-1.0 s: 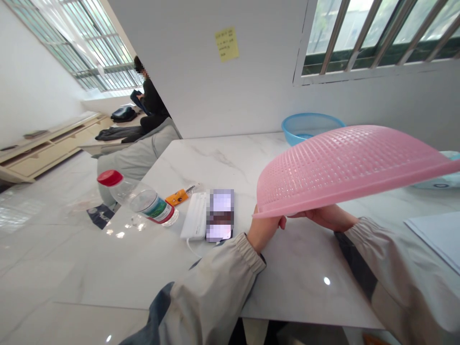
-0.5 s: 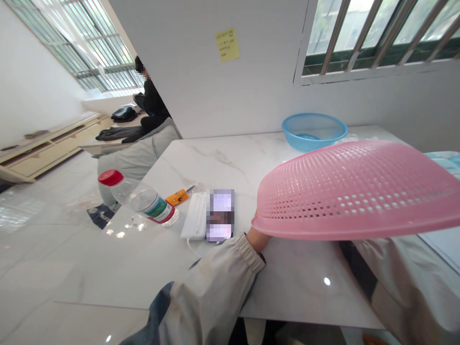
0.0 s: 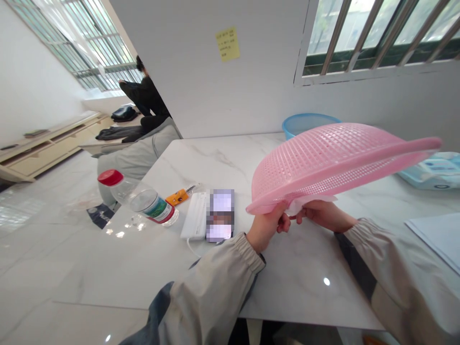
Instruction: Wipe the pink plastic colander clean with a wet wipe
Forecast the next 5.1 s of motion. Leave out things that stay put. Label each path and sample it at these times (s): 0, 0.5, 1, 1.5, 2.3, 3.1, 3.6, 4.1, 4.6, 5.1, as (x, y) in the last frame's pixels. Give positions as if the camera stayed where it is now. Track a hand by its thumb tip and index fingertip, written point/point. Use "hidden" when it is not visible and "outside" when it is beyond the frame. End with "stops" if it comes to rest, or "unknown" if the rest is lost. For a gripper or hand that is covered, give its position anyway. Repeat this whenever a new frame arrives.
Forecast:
pink plastic colander: (338, 167) (349, 175) (359, 185) (352, 176) (343, 163) (319, 158) (321, 161) (348, 183) (315, 156) (333, 161)
left hand: (289, 198)/(288, 221) (291, 205)/(292, 227) (298, 198)/(296, 214) unknown

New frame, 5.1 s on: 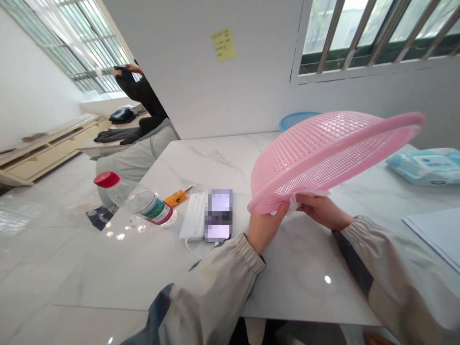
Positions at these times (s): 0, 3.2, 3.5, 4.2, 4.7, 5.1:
pink plastic colander: (329, 159) (319, 182) (317, 178) (312, 171) (316, 164) (316, 162)
white wet wipe: (295, 200) hidden hidden (318, 194) (308, 194) (310, 190)
left hand: (288, 200)/(283, 190) (266, 188)/(268, 194) unknown
right hand: (293, 195)/(286, 190) (301, 184)/(296, 184) unknown

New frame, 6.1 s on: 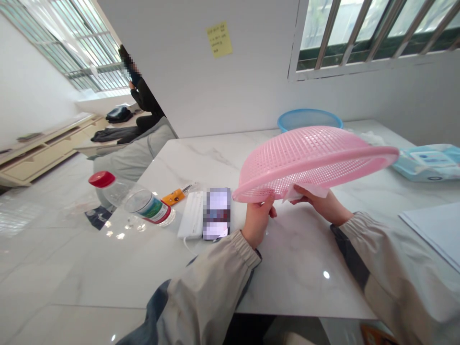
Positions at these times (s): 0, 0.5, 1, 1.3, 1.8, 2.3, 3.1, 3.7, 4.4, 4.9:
pink plastic colander: (311, 164) (299, 161) (300, 163) (302, 163) (295, 155) (298, 153) (307, 159) (305, 151) (300, 147) (306, 147)
white wet wipe: (303, 192) (303, 191) (304, 192) (305, 192) (303, 192) (304, 189) (310, 184) (305, 190) (302, 196) (303, 199)
left hand: (277, 191)/(274, 201) (267, 187)/(266, 206) (269, 189)/(266, 202) (272, 190)/(267, 203) (278, 194)/(275, 201) (280, 195)/(278, 205) (269, 186)/(268, 191) (275, 187)/(277, 195) (285, 195)/(282, 196) (289, 199)/(287, 205)
right hand: (294, 185)/(292, 185) (292, 184)/(292, 186) (293, 184)/(292, 186) (294, 186)/(290, 187) (291, 185)/(288, 187) (293, 184)/(289, 183) (298, 179)/(294, 174) (293, 186)/(289, 187) (291, 191)/(284, 192) (291, 194)/(284, 198)

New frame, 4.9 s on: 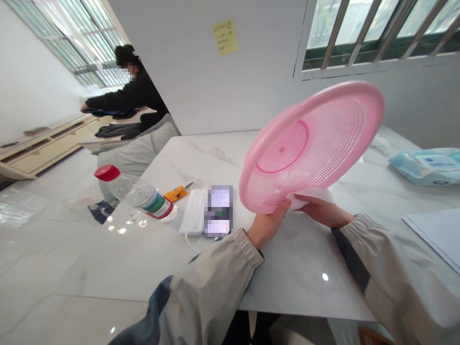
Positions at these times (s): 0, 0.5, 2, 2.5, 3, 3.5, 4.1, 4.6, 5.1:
pink plastic colander: (310, 147) (295, 146) (314, 148) (317, 149) (325, 140) (320, 134) (318, 138) (326, 133) hidden
white wet wipe: (305, 198) (303, 202) (300, 194) (300, 194) (298, 198) (297, 197) (289, 201) (289, 196) (291, 192)
left hand: (291, 198)/(289, 204) (300, 202)/(299, 218) (289, 196)/(284, 185) (299, 201)/(287, 179) unknown
right hand: (294, 194)/(287, 197) (292, 200)/(293, 217) (302, 177)/(302, 176) (302, 177)/(301, 176) (303, 177)/(300, 176) (306, 176)/(301, 173) (312, 172)/(306, 166) (317, 171)/(313, 163) unknown

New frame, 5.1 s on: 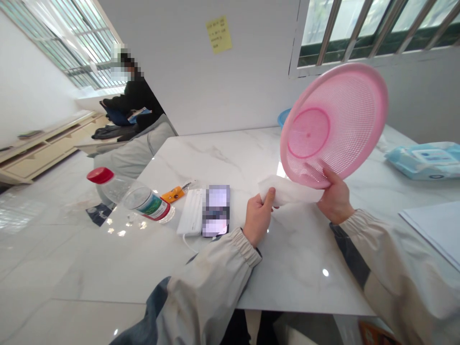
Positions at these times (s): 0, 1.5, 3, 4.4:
pink plastic colander: hidden (296, 150) (309, 130) (308, 129)
white wet wipe: (287, 191) (277, 195) (289, 191) (289, 196)
left hand: (275, 185)/(277, 209) (271, 188)/(269, 190) (264, 187)/(268, 185) (273, 191)/(273, 183)

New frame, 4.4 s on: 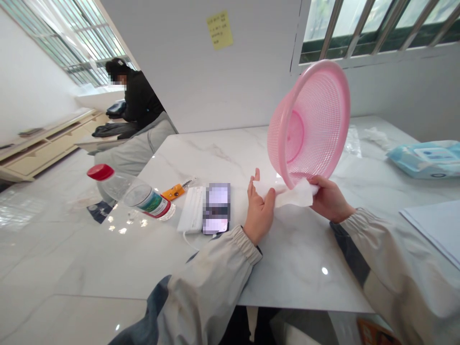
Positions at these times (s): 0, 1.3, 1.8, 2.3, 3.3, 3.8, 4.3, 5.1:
pink plastic colander: (309, 126) (295, 136) (291, 142) (324, 150) (324, 155) (323, 155) (321, 151) (306, 145)
white wet wipe: (289, 194) (289, 195) (278, 196) (268, 199) (270, 202) (268, 203) (265, 203) (262, 203)
left hand: (273, 188)/(273, 180) (292, 206)/(292, 208) (282, 189)/(278, 199) (277, 190)/(272, 204) (279, 194)/(281, 210) (277, 190)/(276, 215) (277, 188)/(275, 215) (276, 189)/(279, 216)

